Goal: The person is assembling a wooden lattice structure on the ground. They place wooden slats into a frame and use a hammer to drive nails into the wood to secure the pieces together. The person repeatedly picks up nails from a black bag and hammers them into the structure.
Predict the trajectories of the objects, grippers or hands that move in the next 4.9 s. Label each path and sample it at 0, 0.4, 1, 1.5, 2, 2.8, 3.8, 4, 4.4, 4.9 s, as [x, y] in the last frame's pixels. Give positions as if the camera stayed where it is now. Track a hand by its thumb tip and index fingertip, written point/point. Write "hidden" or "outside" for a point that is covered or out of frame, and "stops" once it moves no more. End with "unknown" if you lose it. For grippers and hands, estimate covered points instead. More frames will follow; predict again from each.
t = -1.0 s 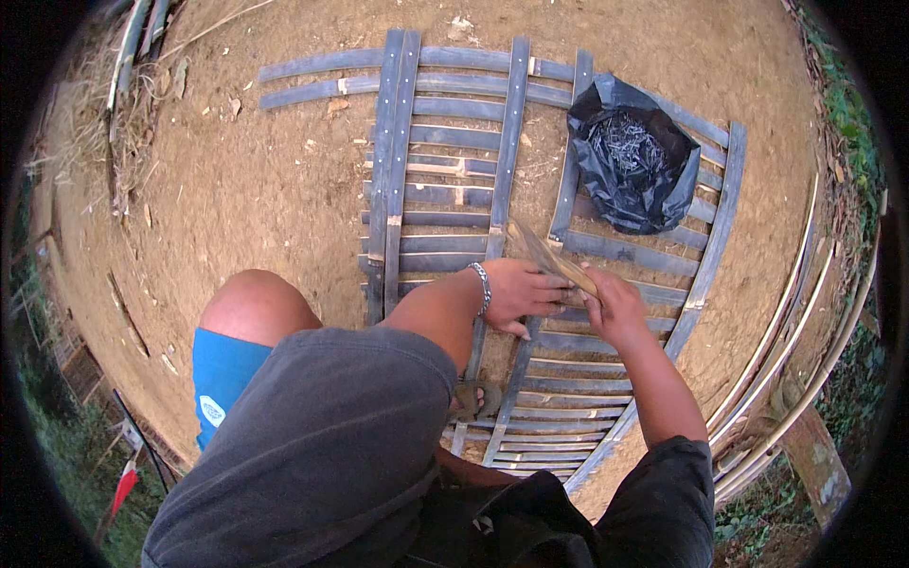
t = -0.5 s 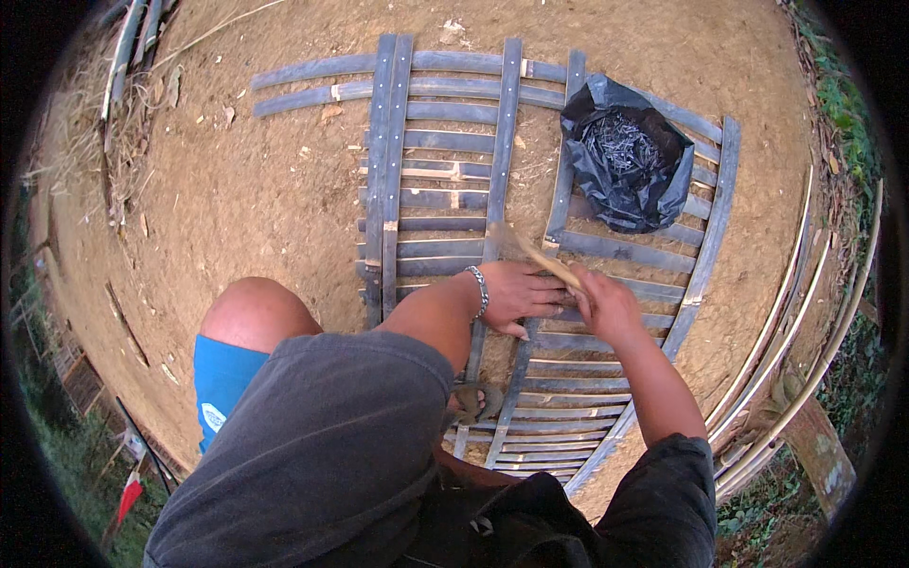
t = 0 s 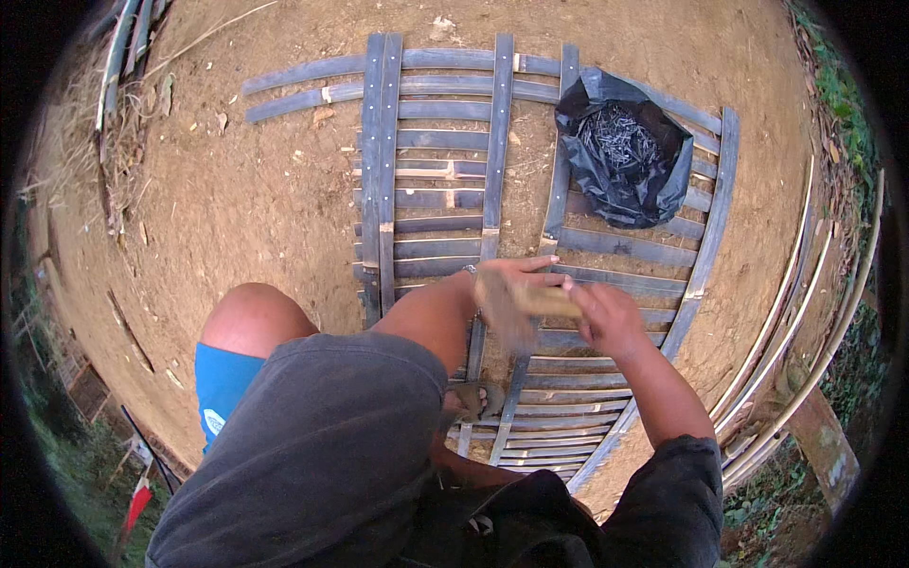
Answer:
hatchet with wooden handle: [528, 302] [529, 300] [564, 256] [577, 302] [583, 270] [539, 190] [535, 189] [542, 193] [591, 257] [610, 318]
left hand: [523, 333]/[562, 305] [525, 331]/[564, 307] [525, 331]/[557, 303] [525, 310]/[559, 292] [398, 250]/[392, 230] [369, 210]/[364, 208] [365, 217]/[359, 204] [366, 223]/[360, 208] [467, 297]/[476, 287] [531, 316]/[562, 291]
right hand: [580, 309]/[567, 276] [576, 303]/[563, 270] [579, 299]/[584, 272] [517, 316]/[545, 309] [509, 282]/[538, 279] [494, 231]/[521, 214] [490, 233]/[517, 214] [493, 233]/[520, 215] [534, 293]/[563, 272] [555, 361]/[582, 335]

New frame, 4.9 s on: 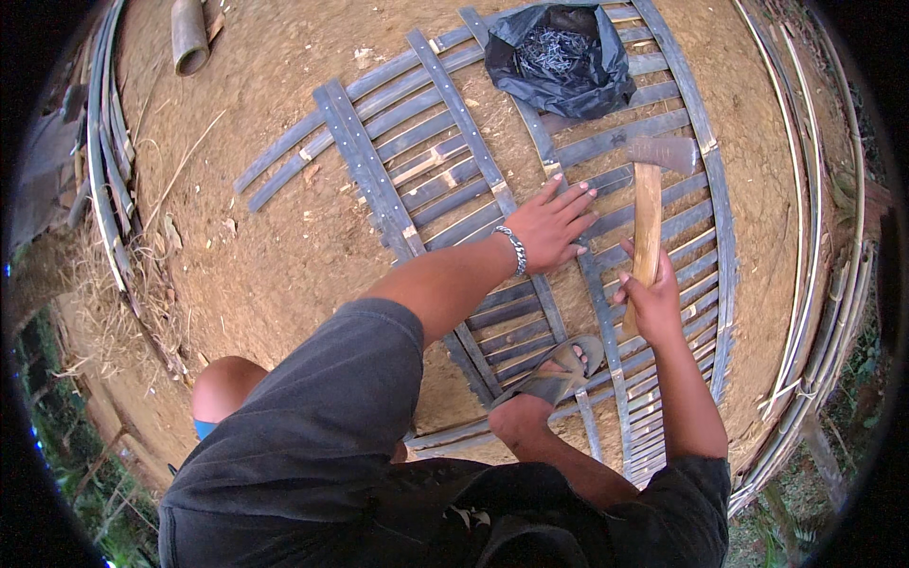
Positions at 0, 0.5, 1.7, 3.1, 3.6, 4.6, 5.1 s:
hatchet with wooden handle: [648, 207] [619, 198] [566, 251] [538, 218] [619, 151] [526, 134] [523, 132]
left hand: [581, 250]/[594, 212] [582, 249]/[590, 202] [580, 251]/[593, 212] [567, 257]/[574, 247] [570, 256]/[578, 241] [402, 240]/[398, 237] [395, 239]/[392, 238]
right hand: [624, 276]/[634, 239] [625, 261]/[625, 232] [606, 219]/[582, 197] [610, 198]/[584, 179] [632, 208]/[632, 188] [513, 185]/[526, 173] [515, 189]/[529, 177]

